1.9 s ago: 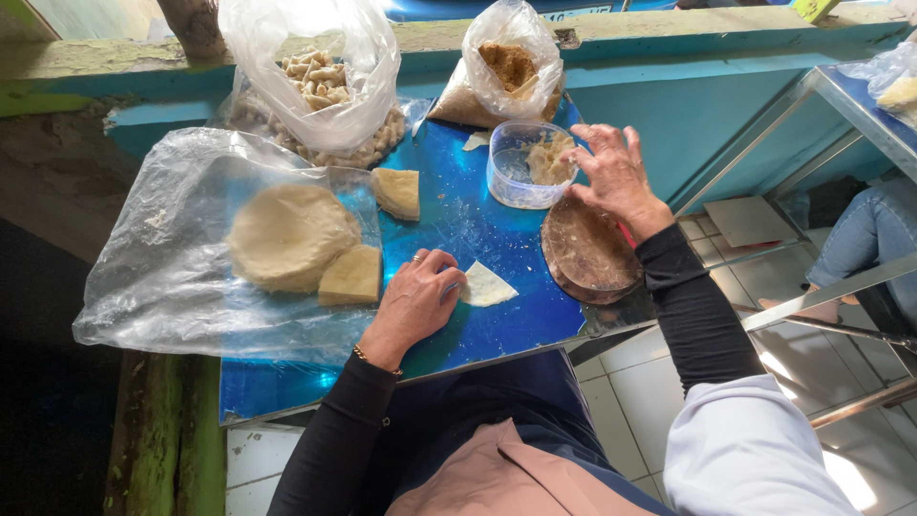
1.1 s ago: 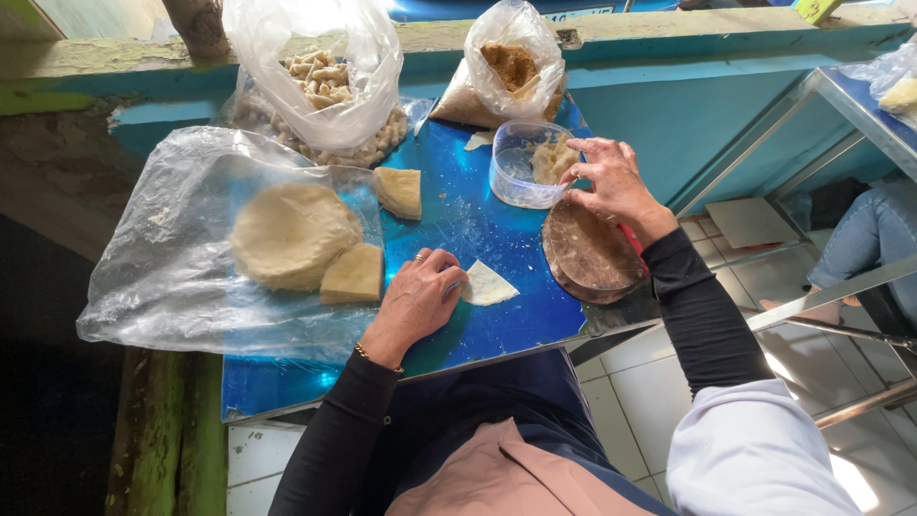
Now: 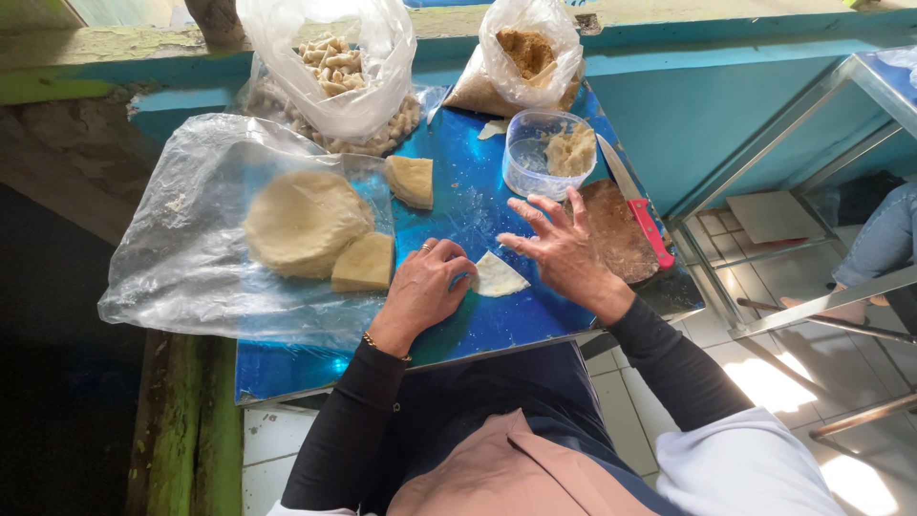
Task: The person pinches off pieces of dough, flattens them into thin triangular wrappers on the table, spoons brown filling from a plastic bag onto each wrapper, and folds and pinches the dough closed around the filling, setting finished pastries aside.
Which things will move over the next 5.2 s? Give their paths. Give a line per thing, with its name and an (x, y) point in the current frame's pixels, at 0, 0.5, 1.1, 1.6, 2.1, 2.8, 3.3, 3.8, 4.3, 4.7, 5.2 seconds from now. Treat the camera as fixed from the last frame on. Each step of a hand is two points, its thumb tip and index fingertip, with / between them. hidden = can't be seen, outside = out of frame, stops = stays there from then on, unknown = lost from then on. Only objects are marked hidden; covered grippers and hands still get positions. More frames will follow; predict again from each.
small plastic spoon: hidden hidden hidden hidden (558, 71) (530, 203) (503, 272) (504, 284) (557, 59) (549, 65) (540, 73)
left hand: (465, 280)/(469, 276) (466, 280)/(471, 274) (465, 282)/(470, 275) (470, 305)/(471, 301) (473, 310)/(472, 306) (466, 288)/(467, 282) (463, 278)/(463, 272) (460, 279)/(460, 275) (467, 296)/(458, 287) (473, 298)/(463, 294) (469, 282)/(461, 281)
right hand: (530, 250)/(497, 244) (531, 241)/(515, 244) (576, 151)/(558, 136) (545, 71)/(543, 73) (586, 63)/(585, 66) (567, 188)/(565, 189) (540, 279)/(526, 263) (551, 285)/(529, 270) (584, 69)/(585, 67) (534, 93)/(531, 82) (516, 287)/(523, 282)

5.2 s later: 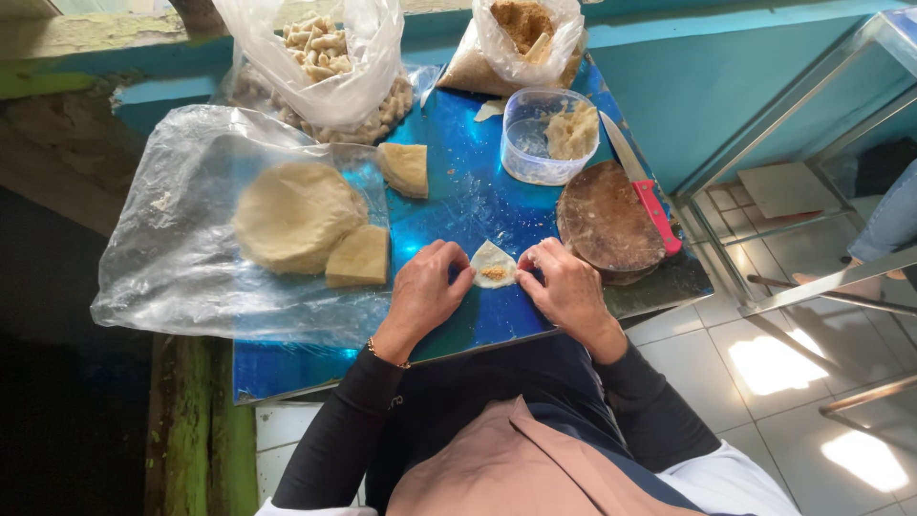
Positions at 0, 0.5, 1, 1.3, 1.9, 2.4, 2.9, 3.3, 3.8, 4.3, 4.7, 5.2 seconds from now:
triangular dough wrapper: (493, 267) (491, 265) (490, 255) (488, 253) (491, 252) (497, 246) (490, 241) (484, 223) (460, 178) hidden hidden hidden
triangular dough wrapper: (407, 166) (407, 166) (407, 166) (407, 166) (407, 166) (407, 166) (407, 166) (407, 166) (407, 166) (407, 166) (402, 159) (455, 128)
left hand: (469, 270)/(461, 269) (484, 281)/(478, 269) (485, 274)/(477, 269) (484, 257)/(479, 253) (484, 252)/(481, 254) (487, 249)/(485, 249) (479, 237)/(479, 234) (456, 215)/(460, 212) (470, 203)/(474, 212) (466, 211)/(459, 222) (465, 221)/(457, 228) (451, 222)/(449, 204)
right hand: (518, 272)/(525, 267) (506, 283)/(509, 259) (490, 267)/(493, 260) (491, 260)/(497, 253) (498, 252)/(500, 245) (495, 255)/(499, 242) (502, 248)/(494, 237) (494, 226)/(494, 210) (498, 167)/(490, 158) (411, 112)/(408, 99) (420, 150)/(424, 146) (471, 112)/(465, 113)

